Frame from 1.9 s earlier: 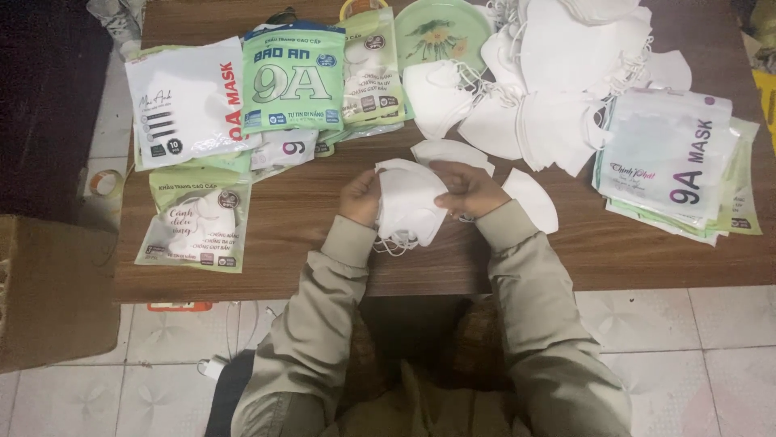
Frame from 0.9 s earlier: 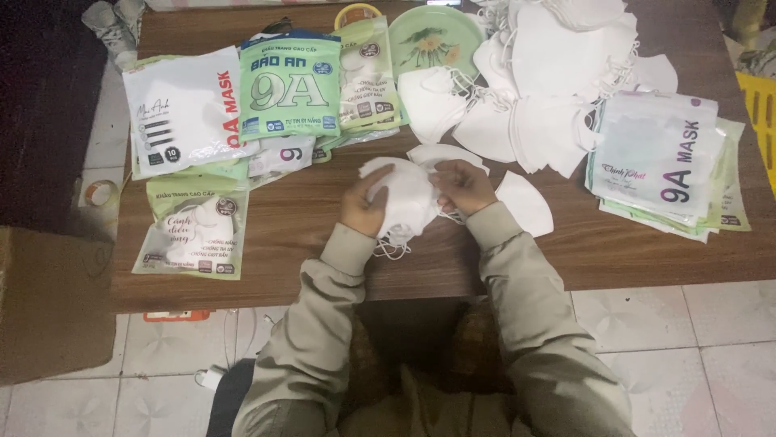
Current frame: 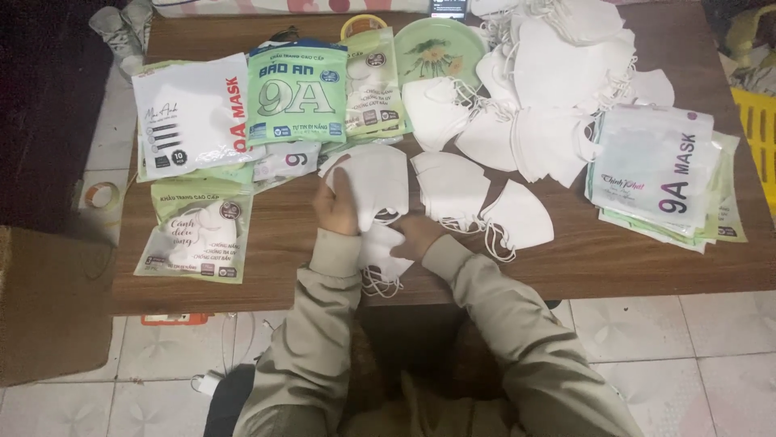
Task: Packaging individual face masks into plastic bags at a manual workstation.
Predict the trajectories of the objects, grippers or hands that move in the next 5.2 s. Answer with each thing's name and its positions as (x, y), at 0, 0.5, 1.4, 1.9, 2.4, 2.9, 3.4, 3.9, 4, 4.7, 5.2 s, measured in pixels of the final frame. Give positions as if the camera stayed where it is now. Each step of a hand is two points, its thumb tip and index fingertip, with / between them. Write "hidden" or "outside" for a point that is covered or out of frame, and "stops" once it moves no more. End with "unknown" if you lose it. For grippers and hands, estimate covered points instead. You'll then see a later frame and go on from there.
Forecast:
stack of white face masks: (373, 182) (379, 183) (395, 199) (391, 201) (411, 208) (407, 207) (406, 206) (405, 206) (403, 206) (414, 208) (414, 211)
small bunch of white face masks: (384, 251) (455, 190) (443, 171) stops
white face mask: hidden hidden (462, 182) (436, 196) (416, 209) hidden hidden hidden hidden hidden hidden
white face mask: hidden hidden hidden hidden hidden hidden (460, 178) (460, 171) (460, 167) (419, 208) hidden
left hand: (337, 171)/(346, 158) (346, 169)/(351, 159) (370, 177)/(372, 173) (372, 175)/(379, 174) (383, 180)/(390, 179) (384, 182)/(390, 181) (384, 184)/(392, 183) (384, 184)/(389, 182) (383, 183)/(388, 180) (383, 181)/(393, 181) (391, 186)/(391, 183)
right hand: (393, 249)/(393, 229) (467, 193)/(481, 169) (481, 173)/(489, 163) (443, 186)/(449, 179) (425, 196)/(431, 191) (453, 176)/(456, 171) (459, 192)/(484, 160) (476, 161)/(483, 155) (479, 157)/(486, 149) (429, 186)/(430, 186) (433, 181)/(432, 179)

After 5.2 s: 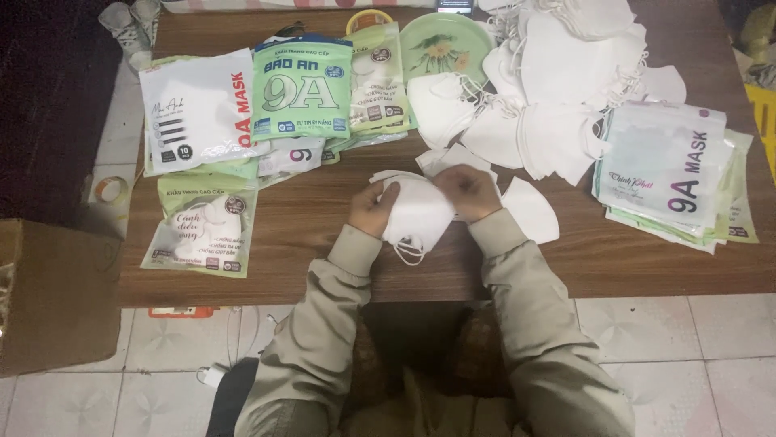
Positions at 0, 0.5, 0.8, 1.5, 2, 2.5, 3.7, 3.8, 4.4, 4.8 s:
stack of white face masks: (417, 210) (416, 211) (416, 211) (415, 211) (406, 208) (418, 211) (418, 212) (416, 214) (404, 210) (398, 208)
white face mask: hidden (461, 170) (459, 170) (455, 172) (458, 167) (423, 207) hidden hidden hidden hidden
white face mask: hidden hidden hidden hidden hidden hidden (455, 173) (454, 173) (458, 174) (433, 202)
right hand: (437, 180)/(436, 178) (463, 187)/(487, 161) (462, 190)/(485, 161) (474, 170)/(476, 161) (484, 155)/(484, 151) (434, 187)/(432, 183) (456, 194)/(477, 160) (457, 194)/(476, 160) (474, 164)/(479, 158) (437, 184)/(440, 176)

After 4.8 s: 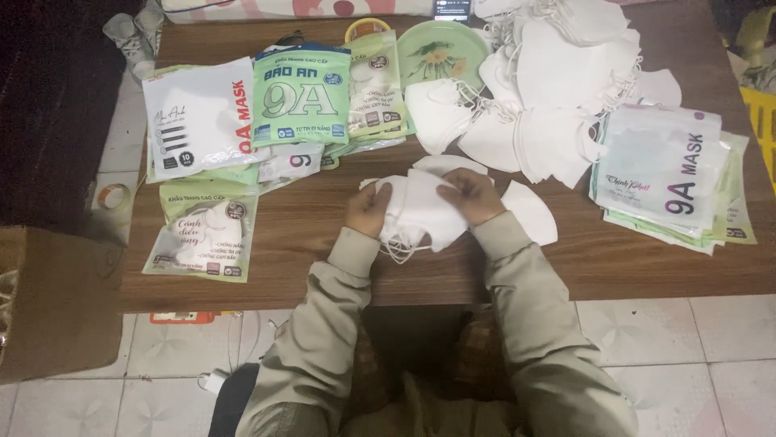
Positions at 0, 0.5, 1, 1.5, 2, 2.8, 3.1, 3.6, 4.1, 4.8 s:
white face mask: (432, 208) (416, 211) hidden hidden hidden hidden hidden hidden hidden hidden
white face mask: hidden hidden hidden (455, 187) (459, 185) (414, 207) hidden hidden hidden hidden
white face mask: hidden hidden hidden hidden hidden hidden (449, 179) (454, 193) (451, 184) (418, 209)
right hand: (436, 189)/(439, 182) (407, 209)/(426, 169) (452, 177)/(456, 164) (460, 193)/(483, 165) (476, 168)/(480, 162) (446, 181)/(446, 176) (452, 198)/(469, 167) (464, 188)/(470, 173) (466, 167)/(472, 162) (428, 187)/(431, 184)

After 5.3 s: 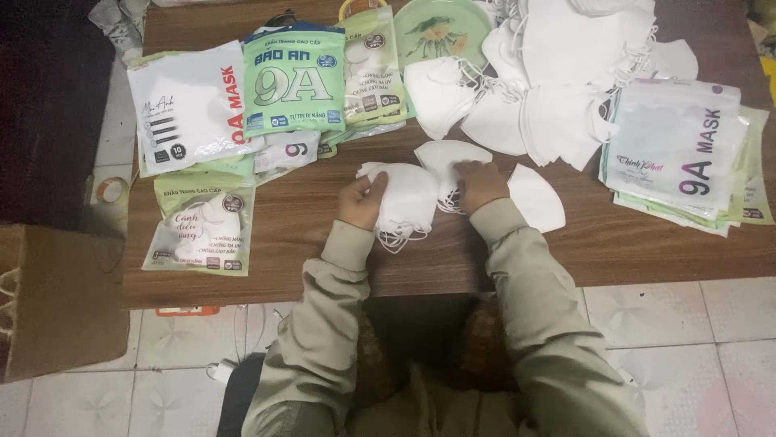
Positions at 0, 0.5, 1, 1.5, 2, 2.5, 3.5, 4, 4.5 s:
white face mask: hidden (454, 174) (452, 175) (460, 154) (416, 198) hidden hidden hidden hidden
white face mask: hidden hidden hidden hidden hidden (451, 171) (455, 169) (435, 181) (413, 197)
right hand: (459, 181)/(456, 167) (457, 188)/(475, 153) (466, 181)/(474, 156) (486, 141)/(490, 136) (428, 178)/(429, 172) (456, 177)/(470, 154) (471, 162)/(477, 150) (446, 173)/(453, 162) (419, 186)/(423, 181)

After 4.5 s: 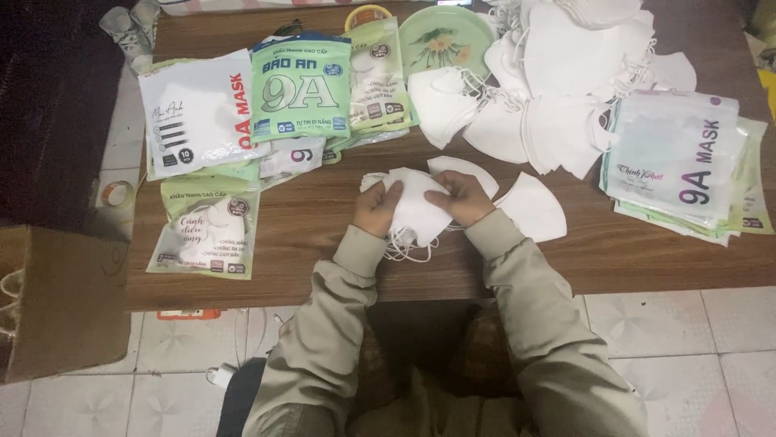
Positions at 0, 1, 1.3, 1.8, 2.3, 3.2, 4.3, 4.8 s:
white face mask: hidden (451, 178) (453, 180) (447, 183) (420, 205) hidden hidden hidden
white face mask: hidden hidden hidden hidden (465, 169) (458, 177) (530, 212) (495, 216)
left hand: (397, 183)/(399, 181) (389, 183)/(393, 179) (390, 182)/(393, 179) (386, 181)/(390, 178) (404, 186)/(404, 183) (397, 197)/(404, 188) (385, 193)/(386, 182) (387, 187)/(387, 168)
right hand: (424, 193)/(428, 188) (457, 184)/(475, 157) (464, 178)/(470, 165) (451, 181)/(461, 167) (421, 194)/(425, 185) (470, 178)/(475, 170) (537, 198)/(549, 180) (513, 211)/(516, 191)

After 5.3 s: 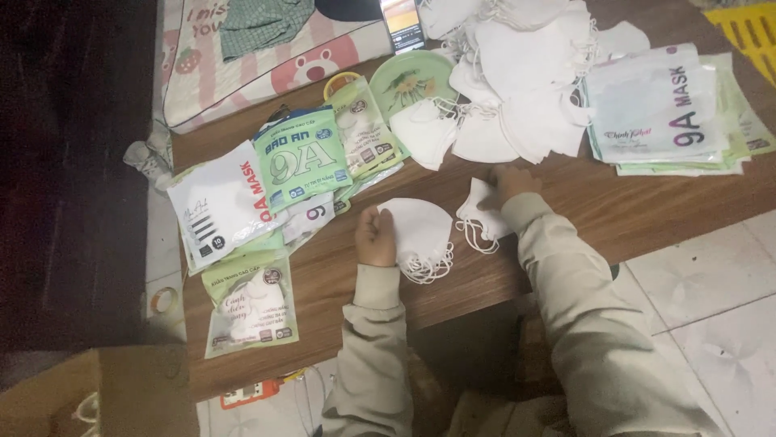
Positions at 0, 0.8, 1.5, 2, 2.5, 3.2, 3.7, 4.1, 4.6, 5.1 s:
white face mask: (481, 208) (468, 195) (434, 228) (432, 233) (432, 232) hidden hidden hidden hidden hidden
white face mask: (530, 198) (530, 198) (530, 198) (530, 198) (530, 198) (452, 192) (453, 195) (449, 189) (453, 180) (419, 219)
left hand: (384, 214)/(388, 210) (386, 216)/(390, 213) (390, 214)/(391, 212) (399, 216)/(402, 212) (406, 217)/(407, 212) (384, 213)/(387, 210) stops
right hand: (481, 203)/(493, 181) (472, 186)/(470, 168) (426, 212)/(426, 208) (419, 214)/(420, 213) (418, 216)/(419, 214) (464, 195)/(473, 171) (462, 198)/(475, 172) (465, 190)/(467, 178) (466, 166)/(464, 148) (426, 206)/(425, 198)

